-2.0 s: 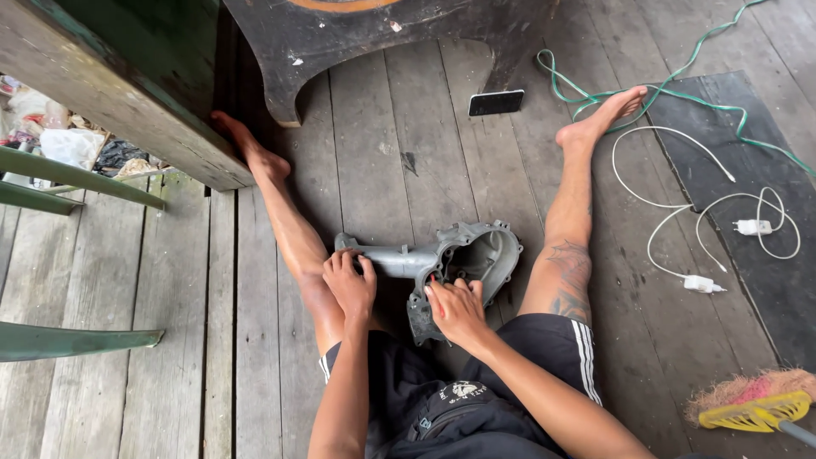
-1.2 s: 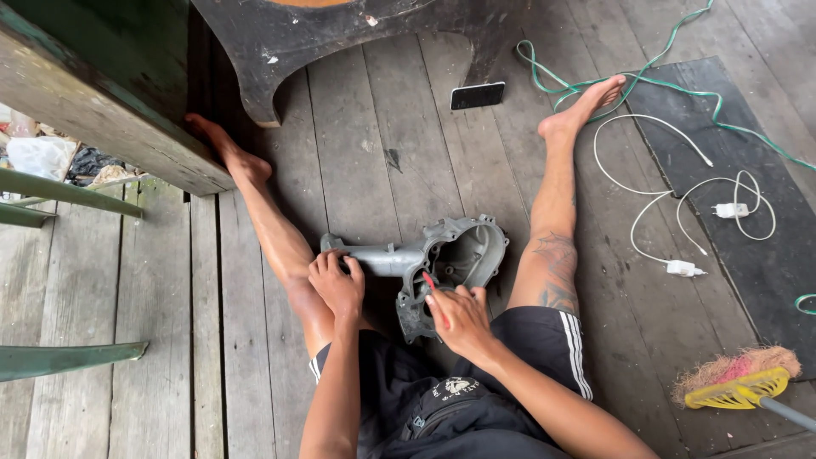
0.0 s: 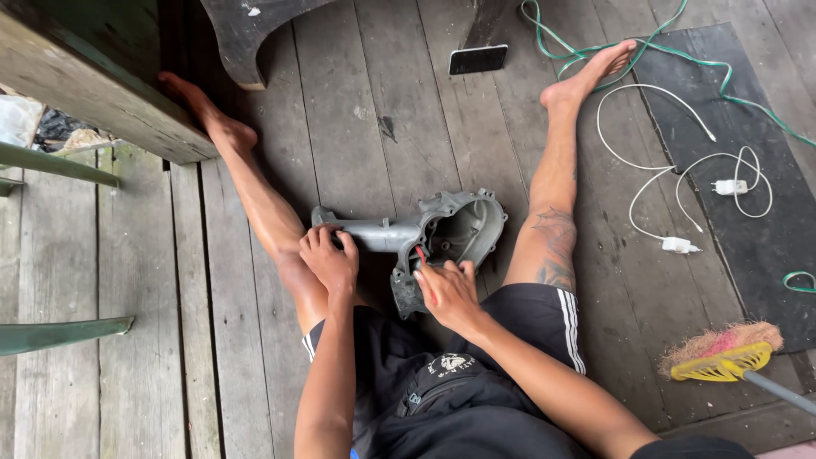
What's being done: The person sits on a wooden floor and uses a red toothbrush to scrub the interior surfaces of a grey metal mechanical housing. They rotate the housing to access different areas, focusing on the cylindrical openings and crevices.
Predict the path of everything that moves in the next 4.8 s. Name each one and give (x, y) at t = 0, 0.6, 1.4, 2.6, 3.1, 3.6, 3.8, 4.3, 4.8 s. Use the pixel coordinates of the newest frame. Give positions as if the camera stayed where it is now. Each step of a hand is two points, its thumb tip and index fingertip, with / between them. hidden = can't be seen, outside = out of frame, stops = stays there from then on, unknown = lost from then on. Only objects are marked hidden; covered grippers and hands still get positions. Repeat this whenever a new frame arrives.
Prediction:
red toothbrush: (422, 258) (417, 255) (463, 280) (454, 252) (449, 242) (471, 221) (452, 228) (429, 249) (430, 250)
right hand: (417, 277)/(425, 287) (410, 266)/(420, 279) (461, 285)/(451, 284) (461, 258)/(459, 273) (455, 246)/(453, 268) (470, 230)/(461, 250) (458, 233)/(452, 253) (439, 247)/(440, 271) (439, 252)/(446, 277)

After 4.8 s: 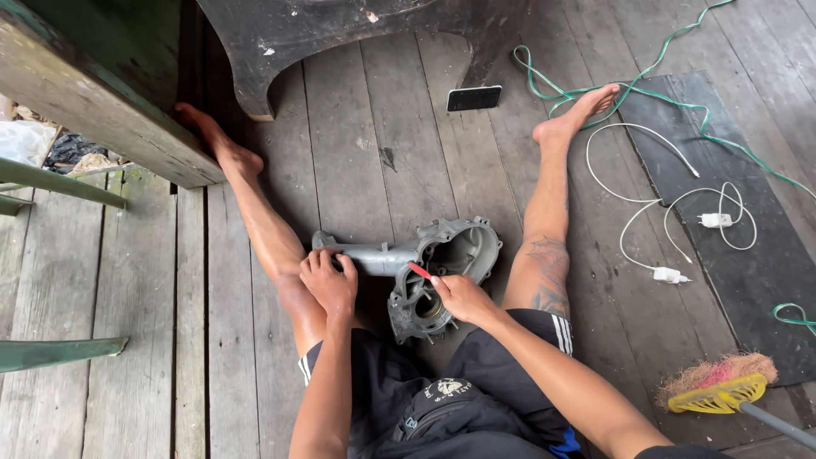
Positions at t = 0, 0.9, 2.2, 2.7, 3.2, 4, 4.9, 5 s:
red toothbrush: (427, 275) (426, 290) (445, 251) (433, 267) (433, 269) (429, 271) (433, 259) (442, 240)
right hand: (436, 277)/(442, 302) (438, 283)/(453, 306) (447, 261)/(459, 287) (440, 268)/(456, 293) (441, 266)/(456, 291) (433, 265)/(453, 289) (437, 264)/(455, 286) (443, 250)/(457, 274)

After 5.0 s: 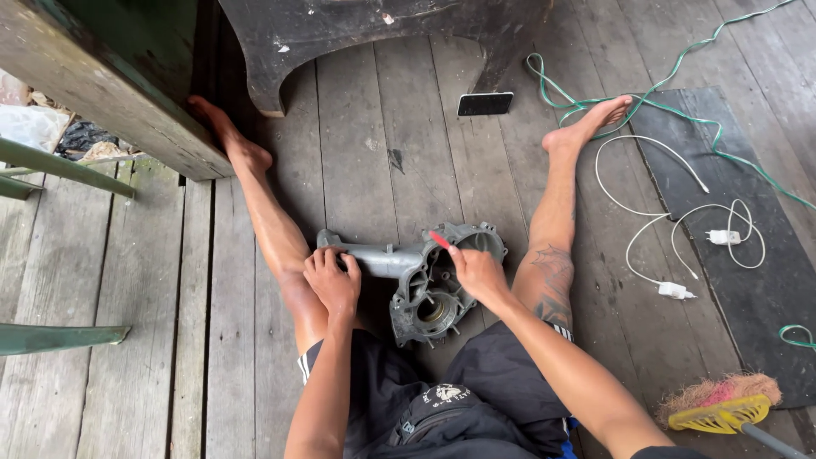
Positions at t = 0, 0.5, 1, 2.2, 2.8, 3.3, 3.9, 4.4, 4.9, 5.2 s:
red toothbrush: (445, 245) (429, 276) (432, 289) (443, 288) (438, 300) (436, 305) (433, 304) (434, 305) (433, 302) (435, 298)
right hand: (445, 254)/(458, 280) (435, 278)/(454, 302) (439, 284)/(460, 300) (448, 290)/(453, 319) (444, 307)/(444, 336) (440, 320)/(447, 334) (438, 305)/(445, 334) (438, 306)/(437, 332) (436, 307)/(434, 328) (437, 306)/(434, 318)

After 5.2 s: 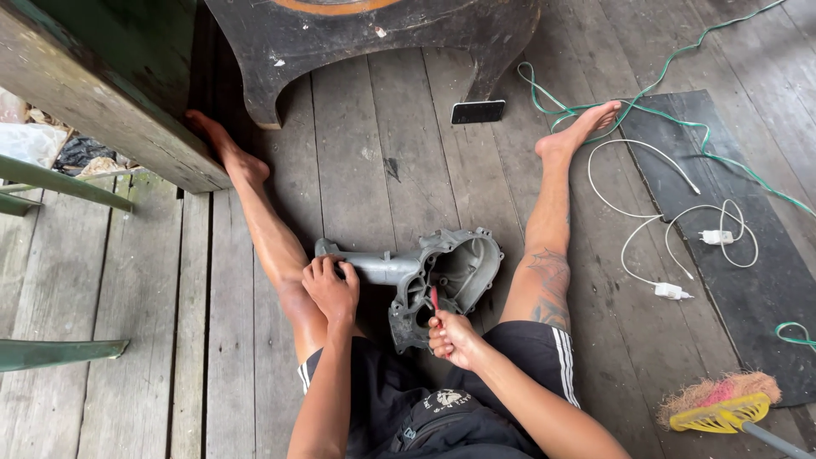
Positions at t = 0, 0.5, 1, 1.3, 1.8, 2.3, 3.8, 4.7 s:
red toothbrush: (436, 305) (438, 313) (445, 311) (441, 315) (460, 309) (456, 314) (454, 314) (469, 282)
right hand: (439, 312)/(436, 324) (440, 314)/(434, 326) (446, 309)/(439, 320) (445, 311)/(439, 323) (462, 310)/(456, 327) (458, 316)/(460, 337) (458, 316)/(456, 336) (478, 293)/(475, 317)

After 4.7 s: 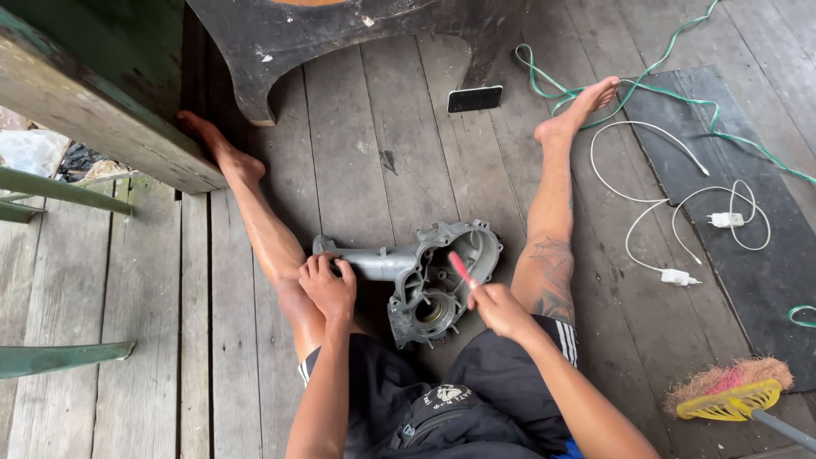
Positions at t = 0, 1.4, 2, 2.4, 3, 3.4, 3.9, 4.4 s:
grey metal engine housing: (418, 264) (417, 266) (419, 268) (417, 271) (427, 265) (434, 260) (440, 257) (440, 255)
red toothbrush: (465, 274) (426, 282) (494, 219) (505, 231) (508, 214) (492, 178) (436, 300) (460, 287)
left hand: (336, 263)/(336, 262) (336, 263)/(336, 262) (336, 247)/(316, 252) (339, 252)/(314, 254) (341, 260)/(317, 266) (359, 287)/(334, 301) (372, 295)/(364, 315) (375, 305)/(379, 323)
right hand: (474, 285)/(473, 309) (439, 287)/(450, 311) (487, 221)/(488, 228) (494, 228)/(496, 239) (502, 213)/(497, 225) (493, 181)/(485, 194) (456, 295)/(446, 309) (471, 295)/(467, 311)

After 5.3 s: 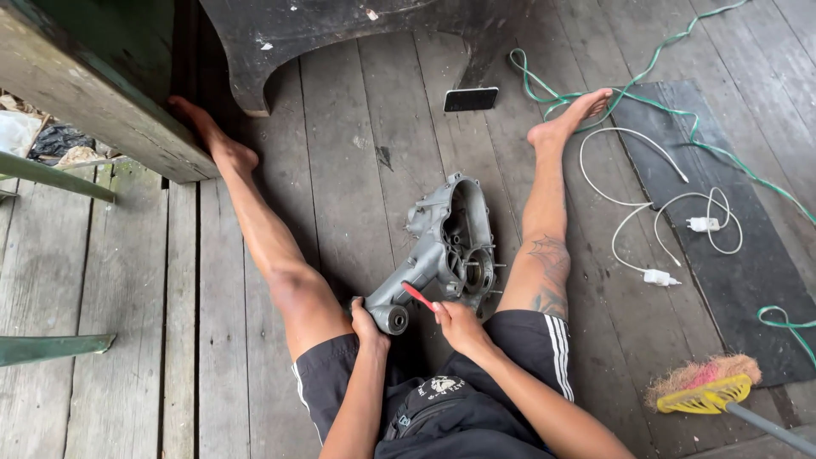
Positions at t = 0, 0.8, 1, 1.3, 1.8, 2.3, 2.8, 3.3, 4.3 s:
red toothbrush: (423, 300) (422, 301) (449, 274) (425, 302) (438, 287) (449, 275) (449, 278) (459, 270) (440, 293)
right hand: (439, 302)/(439, 320) (441, 311)/(432, 298) (459, 290)/(452, 281) (441, 309)/(434, 304) (447, 298)/(442, 293) (457, 289)/(451, 289) (457, 293)/(453, 291) (469, 286)/(462, 291) (451, 300)/(450, 315)

